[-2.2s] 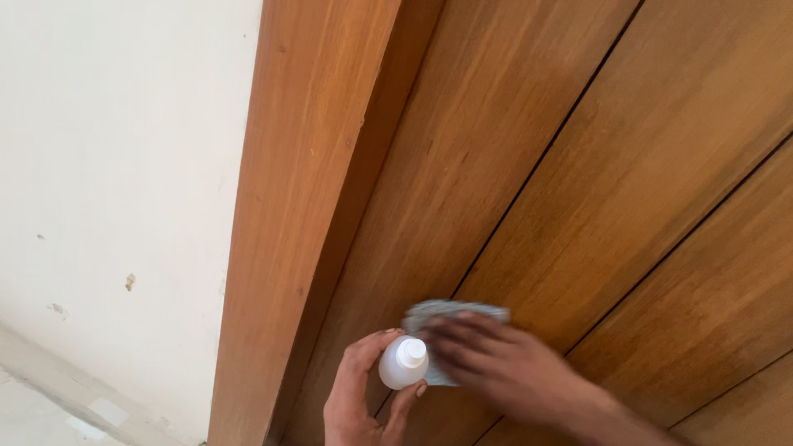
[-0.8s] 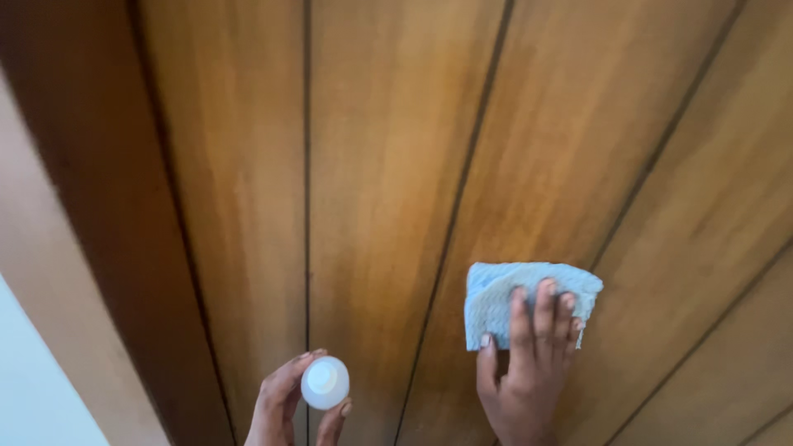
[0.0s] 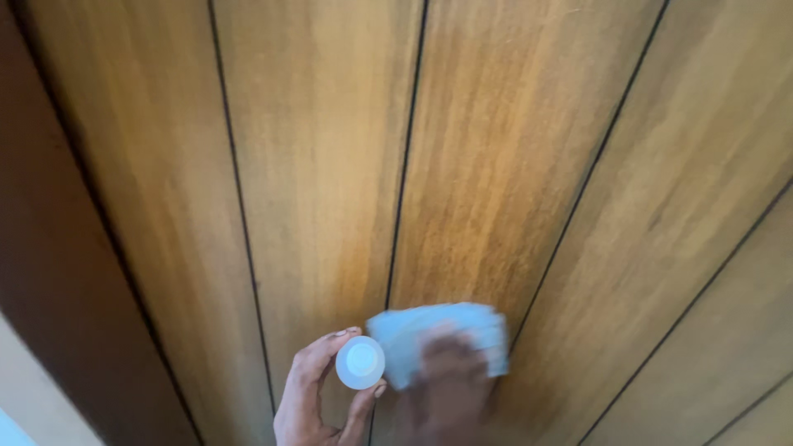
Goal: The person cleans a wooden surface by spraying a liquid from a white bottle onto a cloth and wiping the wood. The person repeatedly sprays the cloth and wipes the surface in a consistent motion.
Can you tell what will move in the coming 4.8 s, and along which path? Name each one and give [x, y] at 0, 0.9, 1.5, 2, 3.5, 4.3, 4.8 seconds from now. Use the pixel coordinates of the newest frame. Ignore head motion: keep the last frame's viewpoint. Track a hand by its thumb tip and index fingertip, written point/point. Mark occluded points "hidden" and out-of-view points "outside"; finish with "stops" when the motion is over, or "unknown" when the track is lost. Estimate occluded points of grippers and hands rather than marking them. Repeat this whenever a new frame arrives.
small white spray bottle: [361, 363] [325, 397] [282, 388] [268, 386] [198, 394] [214, 402] [237, 402]
light blue cleaning cloth: [439, 344] [458, 326] [411, 309] [371, 297] [225, 315] [274, 289] [350, 296]
left hand: [380, 373]/[341, 336] [339, 411]/[311, 374] [303, 395]/[261, 367] [291, 398]/[246, 366] [225, 405]/[171, 378] [241, 409]/[189, 383] [264, 411]/[216, 380]
right hand: [414, 382]/[426, 343] [438, 361]/[447, 322] [401, 354]/[407, 305] [358, 342]/[355, 292] [242, 338]/[204, 316] [290, 338]/[260, 302] [358, 340]/[327, 303]

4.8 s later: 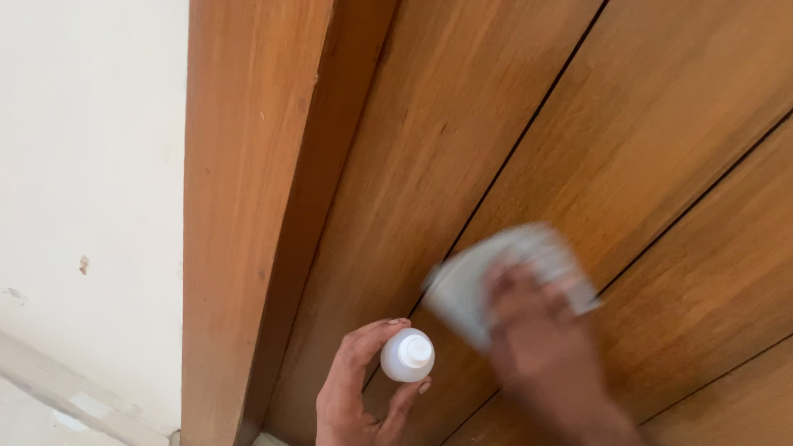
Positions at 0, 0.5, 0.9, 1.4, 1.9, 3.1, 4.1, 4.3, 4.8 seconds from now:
small white spray bottle: [408, 356] [428, 359] [437, 367] [450, 376] [452, 380] [404, 356] [377, 348] [373, 346] [363, 341]
light blue cleaning cloth: [511, 285] [593, 303] [640, 308] [655, 344] [635, 367] [506, 269] [439, 219] [382, 246] [356, 243]
left hand: [426, 373]/[397, 326] [446, 379]/[418, 328] [457, 387]/[431, 335] [462, 402]/[444, 347] [464, 398]/[445, 349] [422, 371]/[392, 323] [399, 367]/[363, 320] [397, 365]/[360, 318] [388, 358]/[345, 313]
right hand: [501, 332]/[486, 284] [583, 347]/[574, 296] [628, 355]/[629, 309] [640, 385]/[646, 340] [622, 404]/[624, 366] [513, 315]/[495, 260] [442, 266]/[419, 224] [400, 290]/[372, 247] [370, 286]/[343, 241]

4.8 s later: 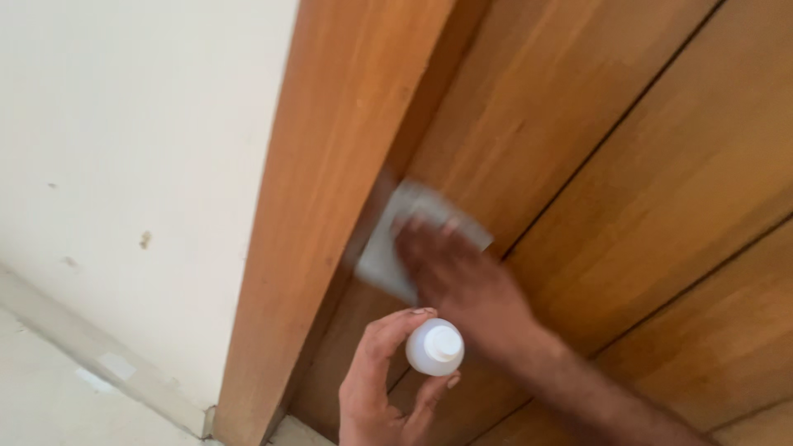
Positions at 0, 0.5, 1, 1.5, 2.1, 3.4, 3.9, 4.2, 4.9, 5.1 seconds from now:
small white spray bottle: [435, 347] [447, 353] [482, 357] [567, 345] [660, 410] [545, 373] [496, 342] [457, 329] [394, 311] [385, 312]
light blue cleaning cloth: [419, 242] [451, 259] [578, 255] [600, 327] [619, 412] [766, 334] [673, 245] [529, 289] [455, 215] [445, 218]
left hand: [457, 367]/[420, 316] [469, 377]/[435, 322] [501, 382]/[472, 323] [583, 374]/[552, 301] [668, 441]/[656, 359] [552, 396]/[542, 341] [506, 364]/[487, 306] [471, 351]/[447, 296] [412, 332]/[379, 283] [402, 331]/[369, 284]
right hand: [430, 288]/[407, 239] [461, 321]/[447, 274] [554, 313]/[565, 257] [577, 380]/[575, 329] outside/[601, 401] [708, 388]/[716, 344] [626, 306]/[643, 256] [527, 329]/[507, 287] [464, 261]/[435, 208] [445, 252]/[418, 217]

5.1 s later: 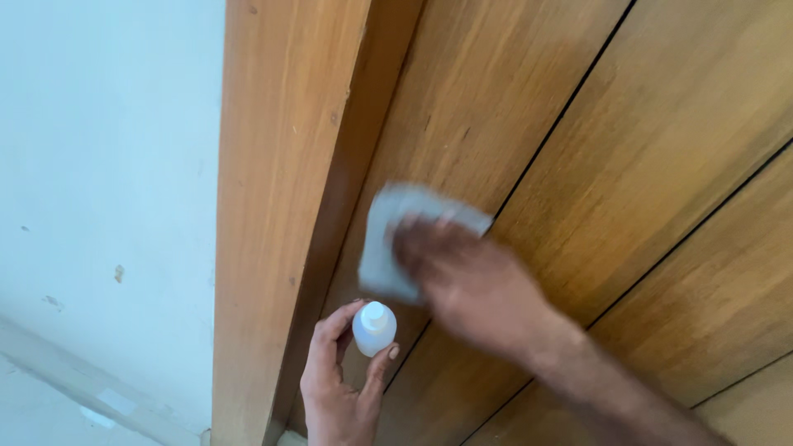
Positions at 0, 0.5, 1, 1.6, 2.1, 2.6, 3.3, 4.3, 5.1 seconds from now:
small white spray bottle: [374, 328] [375, 331] [442, 342] [517, 366] [543, 375] [540, 373] [553, 390] [658, 387] outside
light blue cleaning cloth: [419, 240] [420, 259] [584, 273] [705, 278] [718, 335] [734, 346] [578, 364] [559, 347] [608, 329]
left hand: [392, 343]/[358, 305] [396, 347]/[359, 306] [455, 360]/[430, 314] [527, 386]/[509, 338] [551, 393]/[535, 347] [549, 390]/[535, 345] [557, 407]/[549, 359] [586, 412]/[582, 360] [625, 364]/[661, 348]
right hand: [422, 270]/[394, 243] [437, 293]/[404, 260] [572, 321]/[559, 281] [677, 323]/[678, 291] [687, 372]/[693, 352] [709, 385]/[714, 355] [570, 410]/[565, 378] [625, 400]/[670, 361] outside

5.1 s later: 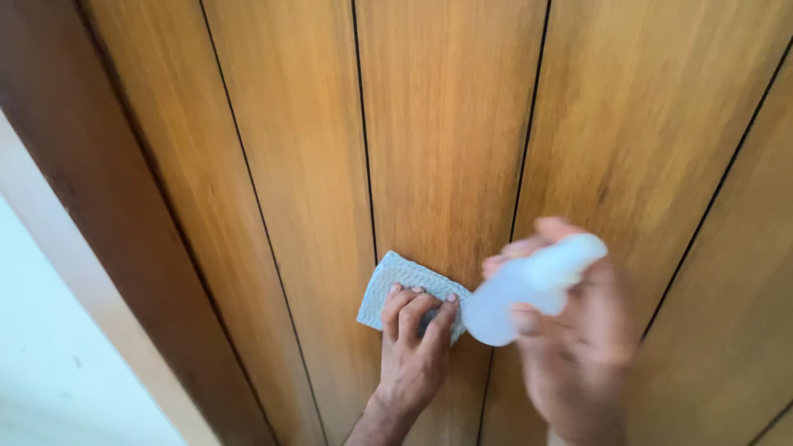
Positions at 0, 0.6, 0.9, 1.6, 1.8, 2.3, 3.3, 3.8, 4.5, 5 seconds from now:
small white spray bottle: [523, 295] [496, 298] [484, 293] [435, 288] [427, 291] [418, 300] [424, 300] [459, 290] [530, 290] [524, 293]
light blue cleaning cloth: [413, 297] [410, 311] [397, 288] [383, 308] [314, 265] [268, 268] [270, 280] [357, 294] [386, 269] [414, 273]
left hand: [445, 323]/[452, 303] [452, 344]/[436, 305] [432, 327]/[411, 281] [418, 356]/[402, 297] [371, 300]/[327, 254] [313, 282]/[267, 250] [315, 305]/[274, 267] [397, 336]/[360, 281] [438, 315]/[393, 258] [473, 327]/[428, 265]
right hand: [503, 301]/[539, 230] [481, 311]/[514, 241] [470, 305]/[505, 238] [426, 293]/[443, 240] [415, 297]/[437, 243] [412, 298]/[428, 249] [413, 297]/[435, 256] [445, 286]/[466, 248] [520, 280]/[543, 247] [512, 283]/[533, 243]

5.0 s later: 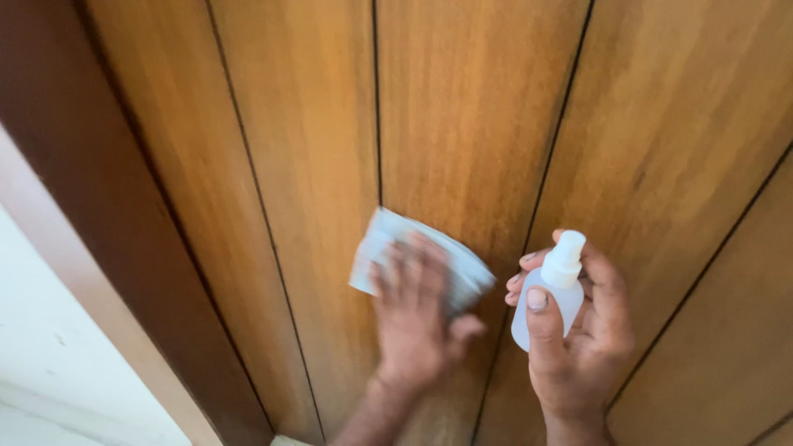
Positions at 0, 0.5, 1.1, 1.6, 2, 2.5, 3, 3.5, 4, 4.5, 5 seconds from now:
small white spray bottle: [549, 297] [511, 295] [473, 280] [419, 264] [373, 252] [412, 261] [459, 268] [511, 272] [546, 275] [520, 274] [452, 278]
light blue cleaning cloth: [419, 263] [408, 275] [401, 260] [307, 231] [289, 242] [303, 238] [339, 230] [386, 232] [423, 220] [373, 226] [315, 244]
left hand: [481, 324]/[434, 254] [469, 331]/[420, 262] [453, 323]/[424, 249] [363, 277]/[311, 216] [340, 284]/[291, 227] [357, 284]/[313, 220] [386, 280]/[349, 216] [433, 286]/[402, 220] [471, 275]/[442, 209] [429, 275]/[385, 212] [364, 285]/[323, 228]
right hand: [536, 285]/[563, 240] [491, 287]/[517, 245] [452, 278]/[477, 234] [398, 261]/[420, 217] [355, 251]/[371, 208] [395, 253]/[419, 212] [444, 259]/[469, 218] [500, 261]/[532, 216] [532, 266]/[565, 226] [503, 265]/[531, 223] [435, 275]/[456, 236]

